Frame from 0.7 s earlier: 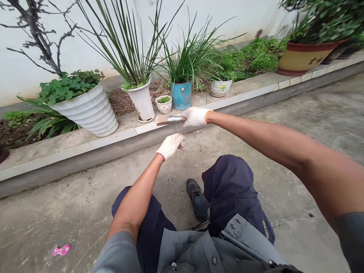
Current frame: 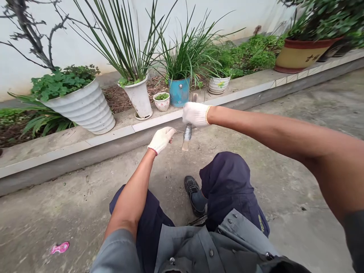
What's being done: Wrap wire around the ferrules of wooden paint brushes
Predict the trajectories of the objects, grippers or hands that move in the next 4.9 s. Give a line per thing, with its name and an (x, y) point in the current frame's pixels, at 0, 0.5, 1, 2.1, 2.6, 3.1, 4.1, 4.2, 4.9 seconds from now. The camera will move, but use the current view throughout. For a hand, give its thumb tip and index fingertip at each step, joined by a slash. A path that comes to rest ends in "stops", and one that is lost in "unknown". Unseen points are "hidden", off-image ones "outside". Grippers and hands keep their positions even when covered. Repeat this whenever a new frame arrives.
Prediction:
wooden stick wound with silver wire: (189, 126) (181, 113) (191, 127) (190, 124) (187, 113) (189, 127) (184, 128) (182, 128) (173, 122)
left hand: (174, 131)/(176, 135) (183, 136)/(184, 139) (178, 134)/(180, 138) (180, 134)/(181, 136) (184, 136)/(184, 138) (176, 134)/(178, 137) (173, 135)/(175, 138) (172, 132)/(174, 135) (171, 134)/(171, 136)
right hand: (191, 124)/(190, 124) (186, 116)/(185, 115) (196, 127)/(194, 127) (197, 129)/(194, 129) (188, 113)/(191, 111) (191, 124)/(191, 124) (185, 124)/(184, 125) (188, 128)/(186, 129) (176, 120)/(176, 120)

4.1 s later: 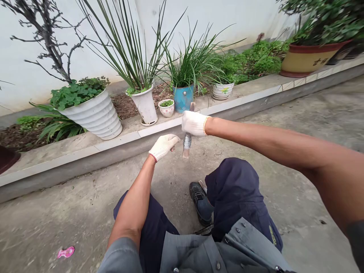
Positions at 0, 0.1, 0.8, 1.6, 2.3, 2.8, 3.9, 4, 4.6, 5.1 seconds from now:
wooden stick wound with silver wire: (189, 133) (187, 133) (178, 127) (186, 140) (187, 138) (187, 139) (198, 149) (198, 148) (193, 126) (201, 152)
left hand: (178, 140)/(180, 143) (178, 137)/(179, 140) (177, 139)/(177, 141) (180, 140)/(180, 144) (182, 147)/(179, 153) (179, 136)/(182, 141) (190, 152)/(184, 157) (192, 149)/(187, 155) (187, 145)/(189, 149) (190, 153)/(185, 159)
right hand: (190, 129)/(189, 130) (193, 134)/(191, 135) (181, 125)/(181, 126) (184, 146)/(186, 144) (189, 134)/(190, 135) (186, 144)/(186, 143) (203, 148)/(202, 149) (204, 148)/(202, 150) (194, 130)/(194, 128) (210, 150)/(208, 151)

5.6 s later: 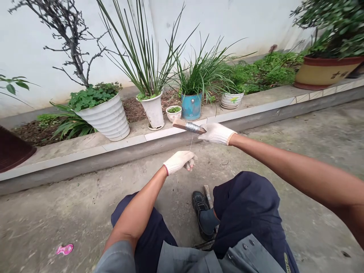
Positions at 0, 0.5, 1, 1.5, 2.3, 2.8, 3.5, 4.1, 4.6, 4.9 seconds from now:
wooden stick wound with silver wire: (202, 130) (206, 159) (203, 148) (206, 144) (202, 133) (207, 147) (203, 132) (208, 162) (200, 133) (207, 133)
left hand: (196, 154)/(196, 161) (190, 158)/(189, 164) (197, 155)/(197, 165) (190, 154)/(193, 158) (197, 156)/(197, 160) (193, 156)/(194, 161) (195, 155)/(195, 161) (185, 153)/(185, 158) (192, 156)/(190, 165) (192, 157)/(192, 163)
right hand: (199, 138)/(199, 137) (212, 157)/(210, 158) (207, 155)/(209, 154) (213, 143)/(212, 144) (197, 142)/(197, 139) (212, 147)/(212, 148) (202, 140)/(203, 139) (220, 162)/(217, 162) (200, 142)/(202, 139) (210, 134)/(209, 134)

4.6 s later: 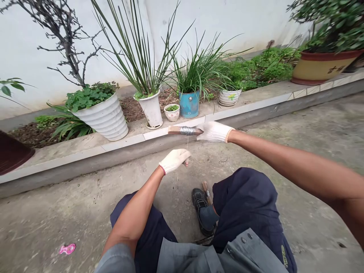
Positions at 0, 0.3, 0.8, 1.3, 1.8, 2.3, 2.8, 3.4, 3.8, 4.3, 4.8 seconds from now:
wooden stick wound with silver wire: (198, 131) (205, 131) (203, 161) (201, 128) (208, 163) (199, 134) (209, 153) (197, 141) (206, 143) (203, 154) (206, 139)
right hand: (198, 139)/(200, 137) (207, 131)/(207, 132) (213, 163)/(210, 163) (205, 132)/(203, 131) (221, 166)/(220, 164) (195, 143)/(195, 141) (216, 156)/(214, 155) (200, 149)/(202, 148) (211, 144)/(210, 144) (211, 160)/(211, 157) (207, 142)/(208, 140)

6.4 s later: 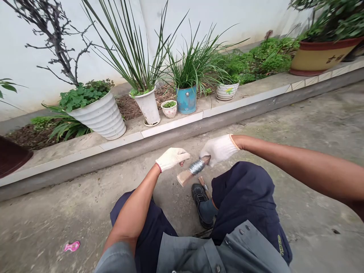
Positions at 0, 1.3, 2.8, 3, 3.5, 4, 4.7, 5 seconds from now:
wooden stick wound with silver wire: (203, 162) (196, 137) (202, 142) (205, 158) (196, 128) (209, 156) (197, 129) (205, 153)
right hand: (213, 165)/(211, 163) (199, 143)/(200, 142) (207, 140)/(206, 141) (215, 156)/(212, 158) (196, 134)/(196, 132) (216, 155)/(215, 156) (199, 132)/(198, 130) (212, 152)/(210, 153)

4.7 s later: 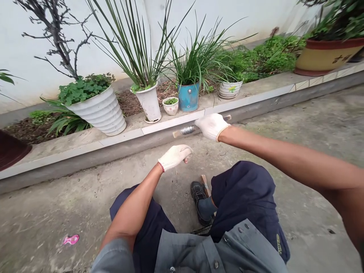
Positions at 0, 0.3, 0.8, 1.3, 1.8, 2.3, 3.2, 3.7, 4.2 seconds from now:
wooden stick wound with silver wire: (200, 127) (206, 151) (198, 131) (208, 151) (200, 140) (209, 144) (206, 140) (209, 161) (194, 135)
right hand: (202, 130)/(200, 128) (214, 150)/(212, 151) (200, 138)/(203, 136) (216, 150)/(213, 151) (203, 148)/(205, 146) (213, 145)/(212, 145) (208, 140)/(208, 140) (221, 161)/(218, 162) (197, 136)/(194, 136)

